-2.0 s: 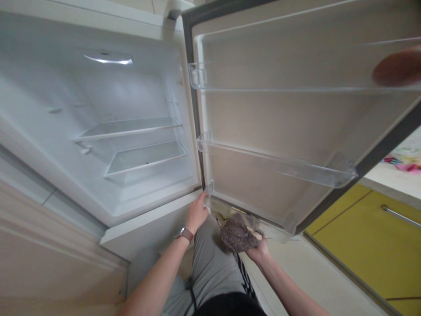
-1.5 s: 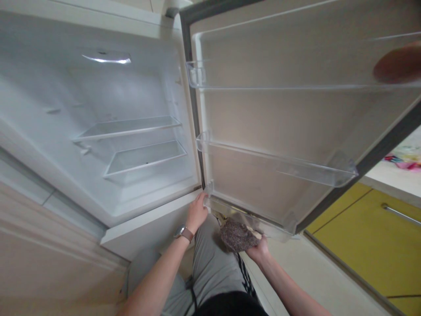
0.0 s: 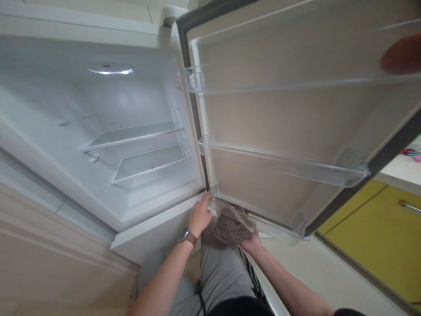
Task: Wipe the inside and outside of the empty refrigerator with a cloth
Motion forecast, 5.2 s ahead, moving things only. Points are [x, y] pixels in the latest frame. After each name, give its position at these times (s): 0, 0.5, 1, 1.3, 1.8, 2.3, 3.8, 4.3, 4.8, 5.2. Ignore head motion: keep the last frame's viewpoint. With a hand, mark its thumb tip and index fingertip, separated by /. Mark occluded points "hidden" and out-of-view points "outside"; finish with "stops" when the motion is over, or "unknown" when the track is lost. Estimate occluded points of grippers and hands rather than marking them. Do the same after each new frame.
brown and beige patterned cloth: hidden [317, 256] [345, 214] [369, 177] [325, 206] hidden [313, 219] stops
refrigerator door with clear shelves: [280, 121] [284, 113] [266, 126] [269, 126] [265, 125] [264, 122] [273, 122] stops
left hand: [204, 213]/[213, 198] [207, 211]/[214, 198] [209, 209]/[216, 197] stops

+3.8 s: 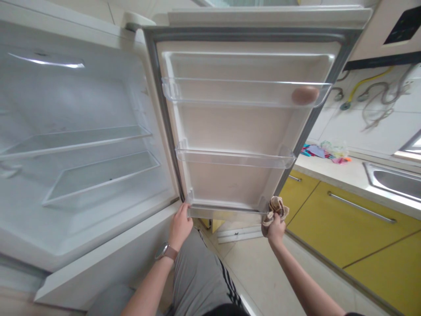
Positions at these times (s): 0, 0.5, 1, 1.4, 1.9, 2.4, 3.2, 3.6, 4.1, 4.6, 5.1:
brown and beige patterned cloth: [275, 213] [275, 214] [275, 213] [275, 214] [275, 213] [274, 214] [275, 213] [275, 214] [278, 206] [266, 213] [251, 212]
right hand: [275, 213]/[271, 214] [275, 214]/[271, 215] [275, 214]/[271, 216] [274, 215]/[270, 216] [275, 215]/[271, 216] [275, 215]/[271, 216] [274, 215]/[270, 216] [274, 214]/[270, 215] [277, 211]/[273, 209] [257, 227]/[252, 214] [238, 226]/[231, 212]

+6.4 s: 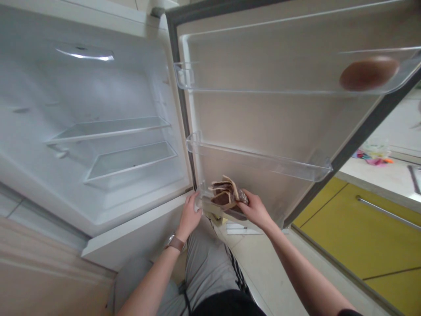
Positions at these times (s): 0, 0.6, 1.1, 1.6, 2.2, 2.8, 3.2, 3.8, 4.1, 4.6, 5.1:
brown and beige patterned cloth: [227, 195] [228, 239] [220, 219] [217, 228] [200, 214] [204, 217] [196, 216] [197, 221] [193, 218] [201, 216] [198, 210]
left hand: [198, 211]/[200, 193] [208, 199]/[218, 204] [211, 203]/[210, 196] [211, 217]/[210, 202] [200, 200]/[197, 191] [191, 198]/[189, 193] [185, 203]/[189, 200] [184, 206]/[187, 205] [183, 208]/[188, 205] [193, 207]/[197, 205] [199, 211]/[203, 215]
right hand: [237, 204]/[235, 202] [241, 201]/[235, 198] [228, 207]/[224, 200] [229, 201]/[225, 197] [201, 253]/[216, 218] [226, 209]/[219, 213] [197, 245]/[198, 213] [213, 227]/[202, 222] [201, 241]/[196, 225] [214, 210]/[209, 205] [202, 224]/[201, 208]

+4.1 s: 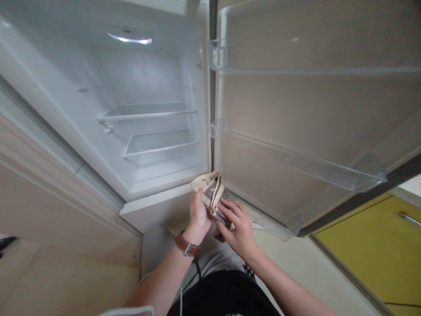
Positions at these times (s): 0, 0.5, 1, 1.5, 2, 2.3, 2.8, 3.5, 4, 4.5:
brown and beige patterned cloth: [212, 199] [220, 199] [218, 193] [219, 199] [227, 205] [220, 198] [226, 202] [222, 198] [226, 201] [227, 209]
left hand: [203, 189]/[208, 187] [213, 189]/[216, 189] [219, 194]/[221, 198] [217, 195]/[217, 206] [224, 205]/[225, 201] [227, 207]/[229, 205] [228, 209]/[227, 201] [226, 211]/[232, 207] [232, 228]/[234, 202] [216, 222]/[222, 206]
right hand: [218, 221]/[215, 206] [233, 196]/[228, 190] [220, 206]/[220, 192] [227, 201]/[223, 198] [234, 193]/[230, 193] [224, 201]/[220, 195] [234, 199]/[229, 196] [233, 198]/[229, 197] [237, 198]/[238, 195] [239, 196]/[235, 192]

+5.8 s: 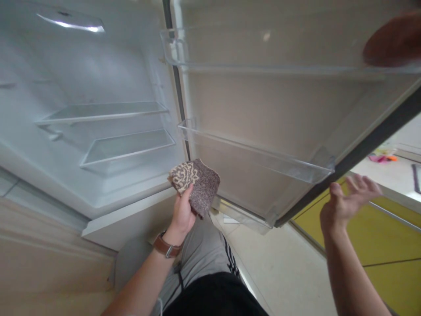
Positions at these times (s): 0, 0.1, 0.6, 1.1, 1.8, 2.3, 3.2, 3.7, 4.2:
brown and beige patterned cloth: [196, 185] [204, 182] [252, 184] [213, 169] [249, 180] [219, 162] [240, 182] [273, 189] [259, 203]
left hand: [193, 184]/[192, 178] [203, 180]/[200, 174] [254, 201]/[270, 184] [220, 181]/[220, 164] [251, 192]/[266, 182] [233, 170]/[231, 154] [242, 199]/[250, 188] [286, 205]/[293, 189] [259, 221]/[271, 218]
right hand: [325, 186]/[354, 178] [325, 186]/[328, 174] [314, 194]/[330, 182] [287, 187]/[332, 176] [287, 190]/[333, 179] [285, 193]/[333, 186] [292, 195]/[332, 186] [326, 210]/[333, 187] [322, 207]/[333, 185]

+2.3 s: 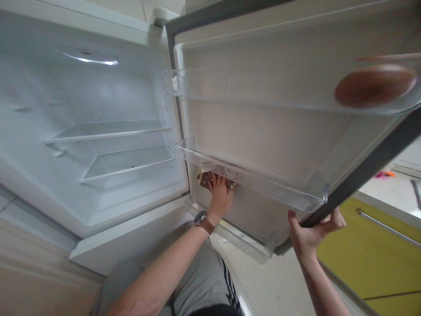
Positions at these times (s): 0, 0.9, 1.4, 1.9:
brown and beige patterned cloth: [217, 179] [239, 199] [272, 207] [259, 222]
left hand: [232, 187]/[229, 170] [241, 218]/[250, 206] [286, 225]/[293, 208] [259, 242]/[272, 239]
right hand: [285, 212]/[332, 206] [292, 215]/[331, 206] [327, 233]/[332, 207] [323, 229]/[332, 204]

